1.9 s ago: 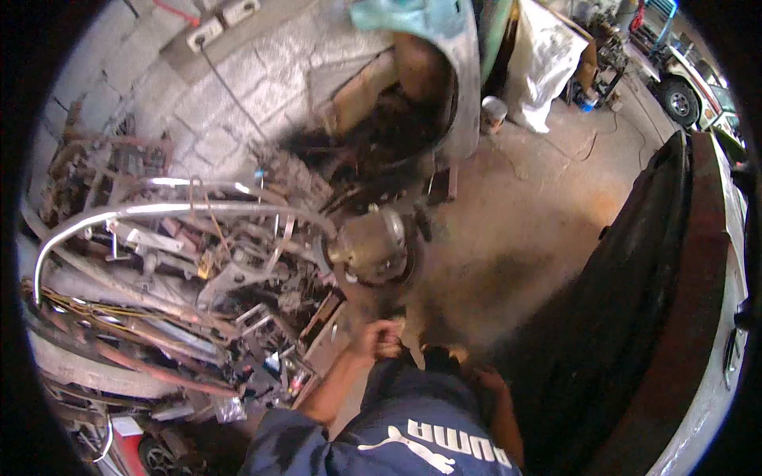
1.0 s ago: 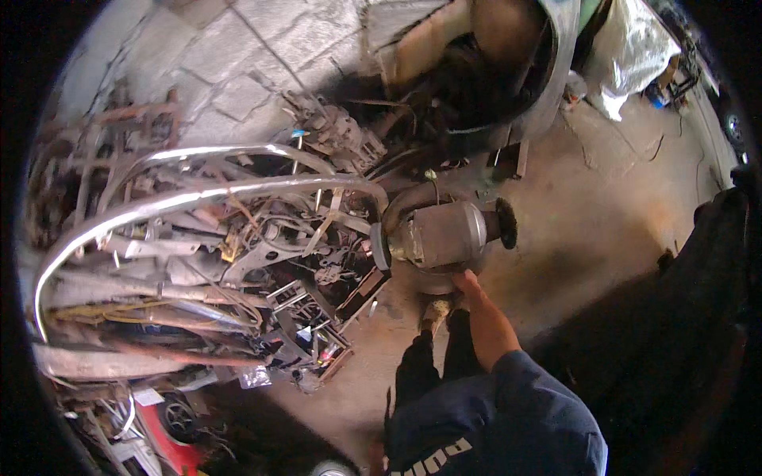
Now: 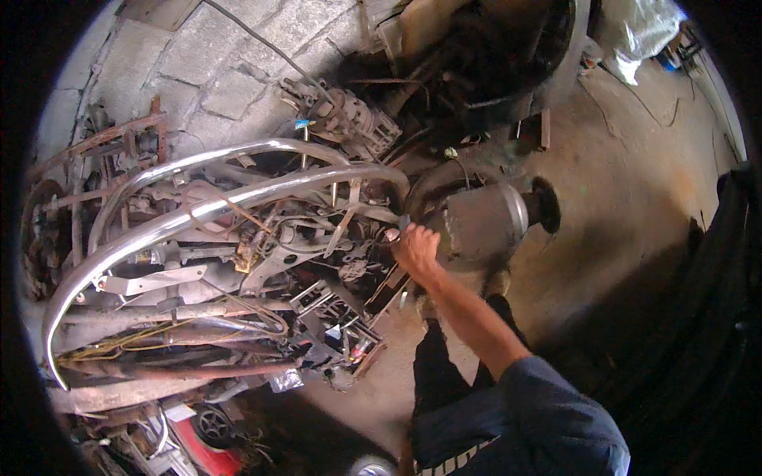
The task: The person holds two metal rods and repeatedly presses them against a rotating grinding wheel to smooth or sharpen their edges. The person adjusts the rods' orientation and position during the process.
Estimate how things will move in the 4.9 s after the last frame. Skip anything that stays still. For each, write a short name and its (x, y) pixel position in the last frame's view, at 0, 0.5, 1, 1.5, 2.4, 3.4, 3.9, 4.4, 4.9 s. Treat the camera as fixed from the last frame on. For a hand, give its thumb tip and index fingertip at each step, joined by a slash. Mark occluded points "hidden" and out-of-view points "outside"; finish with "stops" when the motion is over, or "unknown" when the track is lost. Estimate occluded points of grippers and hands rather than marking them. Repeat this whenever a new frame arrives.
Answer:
dark metal U-bolt: hidden (383, 427) (355, 396) (436, 418) (490, 461) (541, 340) (563, 278) (602, 292) (574, 270)
left hand: (419, 411)/(420, 412) (379, 432)/(384, 431) (356, 404)/(353, 405) (389, 417)/(399, 417) (459, 458)/(467, 450) (516, 369)/(511, 368) (561, 313)/(557, 312) (601, 296)/(589, 276) (591, 278)/(584, 275)
right hand: (403, 240)/(412, 237) (452, 353)/(463, 343) (448, 355)/(450, 354) (483, 415)/(464, 409) outside/(512, 465) (565, 358)/(557, 352) (607, 296)/(596, 279) (677, 305)/(655, 279) (617, 257)/(609, 250)

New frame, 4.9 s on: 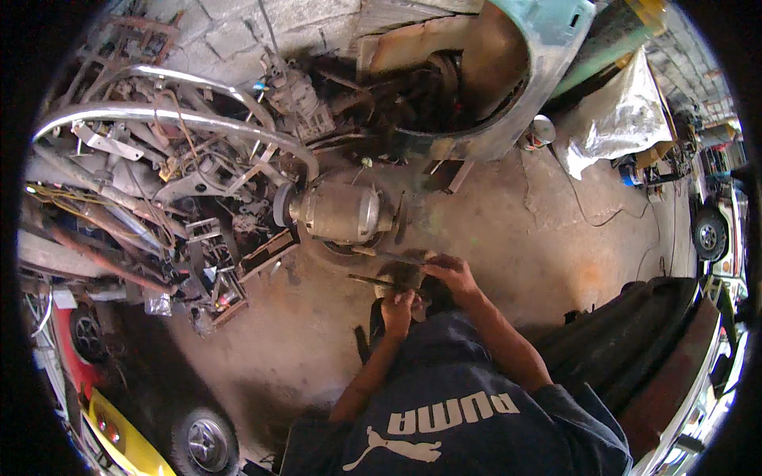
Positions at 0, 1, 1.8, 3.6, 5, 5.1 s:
dark metal U-bolt: (393, 271) (410, 282) (406, 272) (414, 267) (422, 258) (422, 258)
left hand: (412, 289)/(411, 287) (418, 270)/(416, 269) (407, 262)/(405, 259) (411, 253)/(407, 252) (426, 247)/(422, 246) (425, 248)/(421, 247)
right hand: (430, 271)/(428, 266) (432, 268)/(433, 272) (431, 261)/(426, 266) (430, 253)/(422, 259) (440, 251)/(433, 255) (440, 251)/(433, 255)

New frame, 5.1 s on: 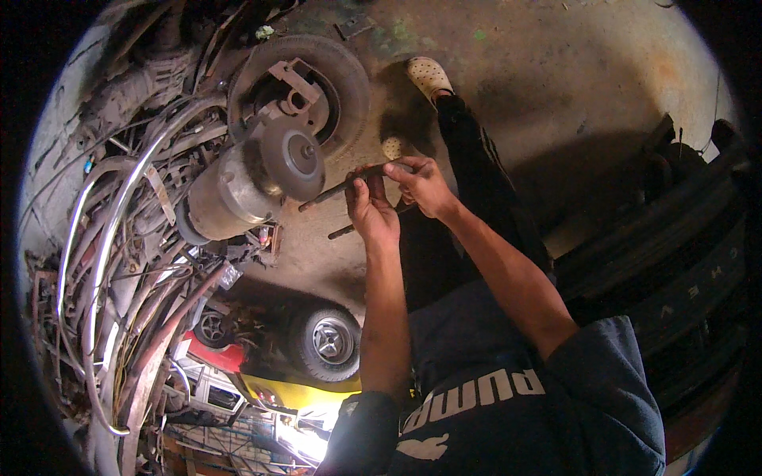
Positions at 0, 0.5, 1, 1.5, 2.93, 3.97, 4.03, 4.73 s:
dark metal U-bolt: (362, 199) (366, 192) (371, 188) (374, 192) (378, 195) (381, 197) (382, 197) (375, 187)
left hand: (357, 181)/(356, 169) (364, 171)/(365, 161) (369, 168)/(368, 158) (370, 170)/(369, 159) (367, 223)/(365, 215) (371, 225)/(370, 217) (370, 225)/(369, 217) (361, 220)/(361, 213)
right hand: (387, 168)/(383, 170) (394, 160)/(391, 163) (398, 158)/(395, 160) (401, 160)/(398, 163) (414, 158)/(415, 169) (421, 158)/(425, 170) (420, 158)/(424, 169) (413, 146)/(416, 158)

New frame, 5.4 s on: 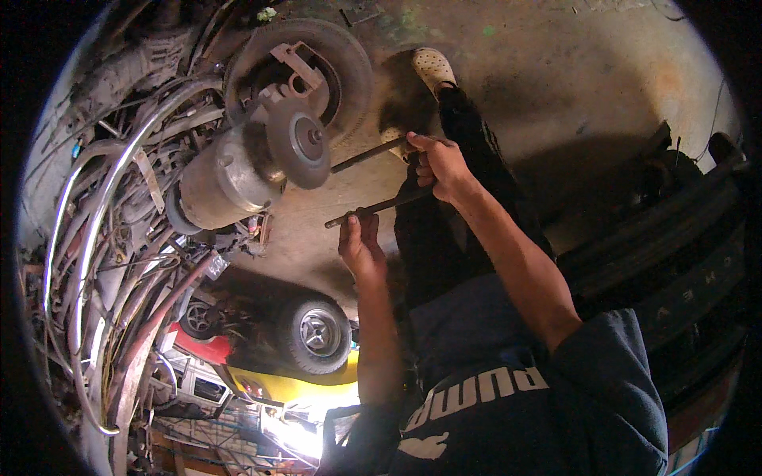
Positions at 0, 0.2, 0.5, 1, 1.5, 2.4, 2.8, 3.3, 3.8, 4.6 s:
dark metal U-bolt: (371, 180) (367, 182) (363, 184) (359, 190) stops
left hand: (352, 218)/(353, 212) (345, 218)/(347, 212) (339, 219)/(342, 213) (335, 228)/(337, 221) (332, 227)/(335, 219) (331, 227)/(331, 220) (339, 230)/(338, 222) (345, 225)/(343, 217) stops
right hand: (413, 135)/(413, 148) (412, 139)/(409, 152) (405, 140)/(403, 153) (394, 147)/(394, 161) (397, 146)/(394, 158) (397, 152)/(393, 165) (397, 159)/(397, 171) (399, 165)/(401, 172) (396, 166)/(399, 173) (388, 166)/(393, 171)

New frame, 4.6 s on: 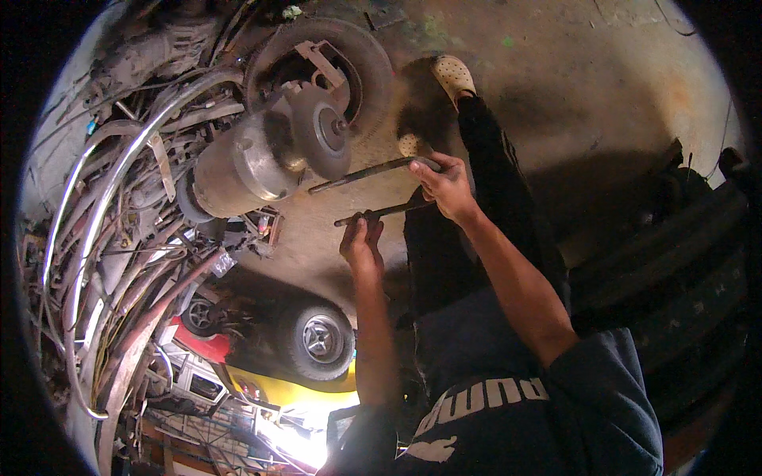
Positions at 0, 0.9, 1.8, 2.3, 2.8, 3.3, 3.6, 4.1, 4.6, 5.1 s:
dark metal U-bolt: (379, 190) (372, 188) (366, 166) (371, 165) (387, 181) (397, 185) (403, 184) (408, 186) stops
left hand: (360, 219)/(359, 213) (355, 215)/(354, 208) (343, 203)/(345, 199) (350, 201)/(351, 198) (367, 215)/(368, 211) (379, 215)/(378, 210) (385, 214)/(384, 210) (391, 216)/(390, 211) stops
right hand: (411, 164)/(414, 169) (404, 168)/(410, 171) (405, 133)/(408, 140) (416, 132)/(420, 142) (427, 152)/(428, 159) (435, 158)/(440, 163) (446, 157)/(448, 164) (453, 158)/(455, 168) (456, 159)/(458, 170) (450, 157)/(453, 165)

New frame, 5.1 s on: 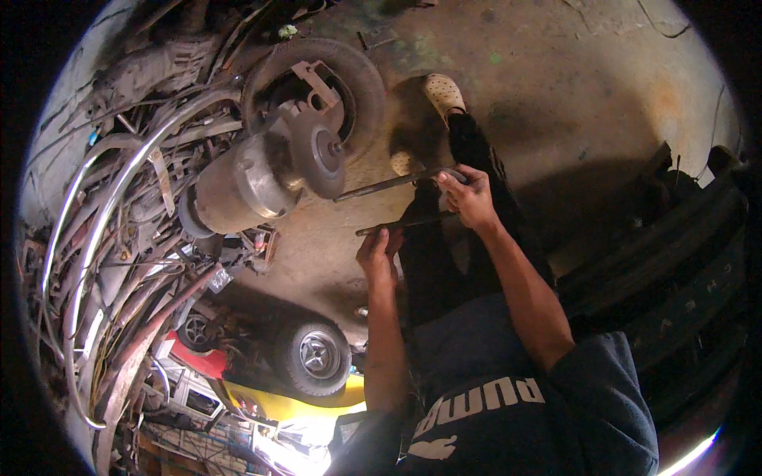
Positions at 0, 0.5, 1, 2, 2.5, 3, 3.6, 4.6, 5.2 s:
dark metal U-bolt: (402, 202) (391, 205) (374, 208) (396, 201) (377, 206) (398, 200) (378, 203) (389, 208) (405, 217)
left hand: (385, 231)/(383, 226) (373, 234)/(372, 231) (358, 239)/(357, 236) (380, 232)/(378, 226) (360, 237)/(360, 233) (380, 229)/(380, 225) (361, 234)/(360, 230) (371, 235)/(368, 231) (373, 228)/(371, 229)
right hand: (439, 175)/(443, 182) (427, 174)/(432, 183) (404, 179)/(412, 188) (433, 171)/(436, 180) (408, 174)/(414, 181) (440, 170)/(440, 179) (416, 169)/(419, 177) (436, 177)/(434, 186) (447, 231)/(447, 210)

